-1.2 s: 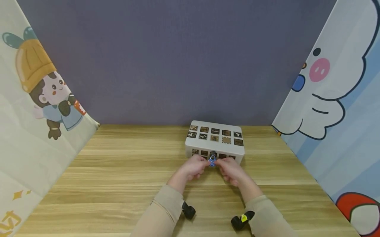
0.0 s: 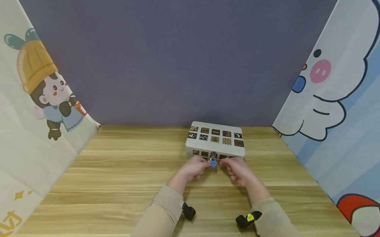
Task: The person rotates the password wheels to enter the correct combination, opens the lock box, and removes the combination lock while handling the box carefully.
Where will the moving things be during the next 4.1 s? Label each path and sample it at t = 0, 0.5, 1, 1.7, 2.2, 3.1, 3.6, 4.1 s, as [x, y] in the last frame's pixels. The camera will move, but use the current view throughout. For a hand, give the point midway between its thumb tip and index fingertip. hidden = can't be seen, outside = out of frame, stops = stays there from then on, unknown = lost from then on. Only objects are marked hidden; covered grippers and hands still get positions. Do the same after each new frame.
right hand: [223, 163] [220, 165] [217, 167] [216, 168] stops

